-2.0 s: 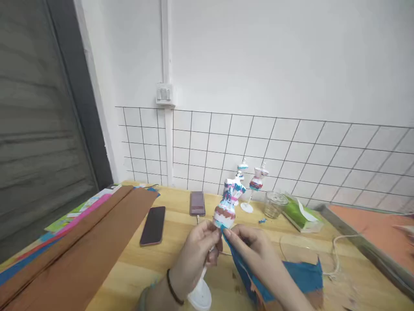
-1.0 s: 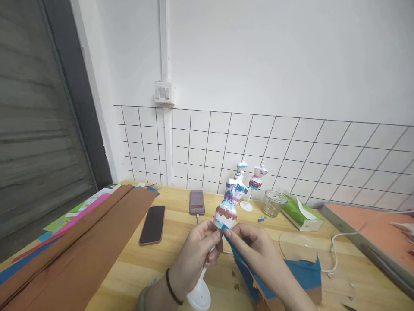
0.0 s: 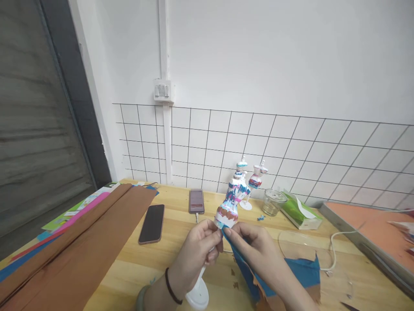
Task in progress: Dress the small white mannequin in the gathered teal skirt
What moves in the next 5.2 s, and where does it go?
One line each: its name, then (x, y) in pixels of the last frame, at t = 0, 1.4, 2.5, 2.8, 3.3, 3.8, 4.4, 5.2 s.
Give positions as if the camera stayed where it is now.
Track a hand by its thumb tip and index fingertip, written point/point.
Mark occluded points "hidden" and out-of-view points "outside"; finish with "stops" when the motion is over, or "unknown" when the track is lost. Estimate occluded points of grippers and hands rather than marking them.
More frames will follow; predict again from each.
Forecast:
small white mannequin with colorful paper scraps: (227, 213) (194, 198) (210, 206) (214, 207) (220, 208) (224, 209) (226, 210) (229, 212)
teal skirt with brown fringed hem: (272, 281) (226, 251) (236, 252) (235, 252) (242, 262) (245, 262) stops
left hand: (225, 229)/(222, 234) (190, 208)/(188, 215) (201, 216)/(203, 222) (207, 218)/(205, 227) (211, 222)/(213, 230) (216, 224)/(218, 230) (221, 226)/(225, 222) (224, 230)/(224, 235)
right hand: (227, 230)/(235, 250) (215, 244)/(212, 239) (219, 239)/(218, 218) (222, 229)/(218, 234) (219, 233)/(215, 238) (224, 235)/(217, 233) (226, 233)/(223, 232) (229, 231)/(229, 235)

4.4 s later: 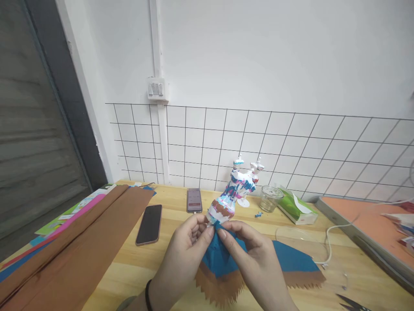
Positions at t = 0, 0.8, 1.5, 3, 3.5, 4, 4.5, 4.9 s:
small white mannequin with colorful paper scraps: (222, 208) (224, 210) (223, 211) (212, 209) (197, 199) (198, 200) (212, 211) (210, 208)
left hand: (216, 225)/(221, 220) (219, 228)/(220, 233) (219, 226)/(219, 235) (213, 218)/(210, 227) (196, 205)/(195, 220) (199, 208)/(197, 220) (210, 220)/(208, 230) (211, 222)/(212, 225)
right hand: (221, 231)/(219, 231) (224, 229)/(225, 233) (224, 230)/(228, 234) (218, 241)/(220, 229) (202, 258)/(192, 251) (196, 273)/(194, 257) (216, 231)/(219, 241) (216, 233)/(217, 240)

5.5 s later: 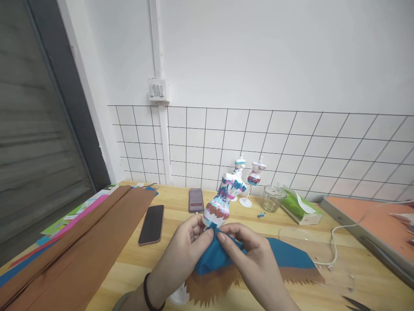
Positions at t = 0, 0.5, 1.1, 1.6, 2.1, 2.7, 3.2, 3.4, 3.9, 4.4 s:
small white mannequin with colorful paper scraps: (217, 212) (217, 212) (217, 213) (217, 213) (221, 215) (241, 206) (255, 200) (257, 199) (254, 201) (228, 217)
teal skirt with brown fringed hem: (238, 259) (240, 259) (241, 258) (241, 258) (242, 260) (252, 254) (254, 248) (255, 247) (255, 246) (253, 267)
left hand: (217, 226)/(221, 222) (217, 226)/(222, 223) (224, 229)/(222, 225) (222, 227)/(222, 224) (222, 227)/(226, 227) (213, 225)/(210, 216) (226, 233)/(205, 207) (219, 232)/(206, 205) (204, 228)/(202, 206) (222, 240)/(209, 208)
right hand: (220, 235)/(217, 238) (220, 231)/(220, 238) (221, 230)/(221, 237) (220, 230)/(223, 236) (221, 230)/(216, 219) (238, 215)/(230, 204) (248, 207)/(247, 192) (250, 207)/(246, 192) (246, 208)/(243, 192) (225, 230)/(218, 216)

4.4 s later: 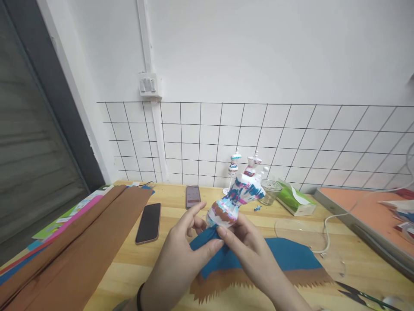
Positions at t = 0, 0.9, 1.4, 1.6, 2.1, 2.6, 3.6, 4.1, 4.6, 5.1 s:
small white mannequin with colorful paper scraps: (223, 213) (223, 212) (222, 213) (222, 213) (221, 213) (217, 217) (209, 210) stops
teal skirt with brown fringed hem: (249, 261) (246, 262) (246, 262) (246, 262) (246, 262) (243, 265) (241, 266) (240, 268) stops
left hand: (218, 235)/(205, 204) (215, 236)/(206, 233) (214, 232)/(215, 233) (211, 233)/(214, 239) (209, 228)/(206, 214) (215, 225)/(217, 212) (212, 226)/(209, 205) (213, 228)/(210, 206) (212, 228)/(208, 205) (214, 229)/(211, 208)
right hand: (220, 226)/(214, 212) (220, 223)/(215, 213) (219, 222)/(214, 211) (218, 222)/(213, 211) (218, 222)/(210, 210) (218, 225)/(206, 209) (220, 233)/(218, 238) (218, 235)/(215, 236) stops

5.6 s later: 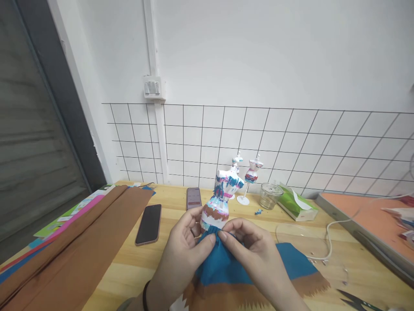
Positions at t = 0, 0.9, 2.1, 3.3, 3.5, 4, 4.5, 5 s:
small white mannequin with colorful paper scraps: (215, 213) (212, 220) (187, 201) (211, 218) (210, 217) (206, 216) stops
teal skirt with brown fringed hem: (241, 273) (243, 267) (231, 251) (233, 261) (232, 261) (230, 263) stops
left hand: (217, 232)/(213, 209) (219, 231)/(211, 215) (193, 209)/(190, 206) (216, 238)/(215, 207) (214, 236)/(212, 205) (207, 232)/(207, 204) (209, 232)/(209, 206) (211, 238)/(211, 208)
right hand: (219, 232)/(221, 237) (218, 231)/(225, 222) unknown

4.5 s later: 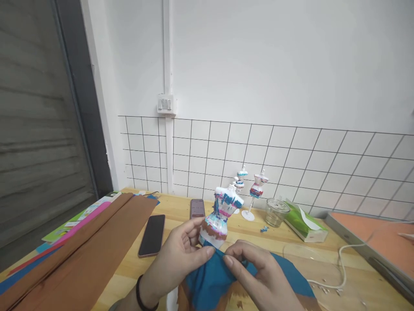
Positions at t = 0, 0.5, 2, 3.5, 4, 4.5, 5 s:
small white mannequin with colorful paper scraps: (214, 232) (215, 232) (217, 235) (194, 214) (210, 230) (216, 233) (218, 234)
teal skirt with brown fringed hem: (238, 282) (238, 282) (238, 285) (231, 266) (231, 279) (232, 284) (229, 280)
left hand: (216, 246)/(217, 220) (219, 252)/(218, 222) (223, 252)/(220, 224) (200, 222)/(200, 211) (215, 247)/(218, 227) (224, 267)/(223, 228) (219, 276)/(226, 225)
right hand: (225, 254)/(228, 271) (224, 259)/(220, 269) (223, 252)/(223, 259) (185, 302)/(179, 293) (216, 256)/(214, 257) (217, 252)/(221, 262) (219, 251)/(222, 265)

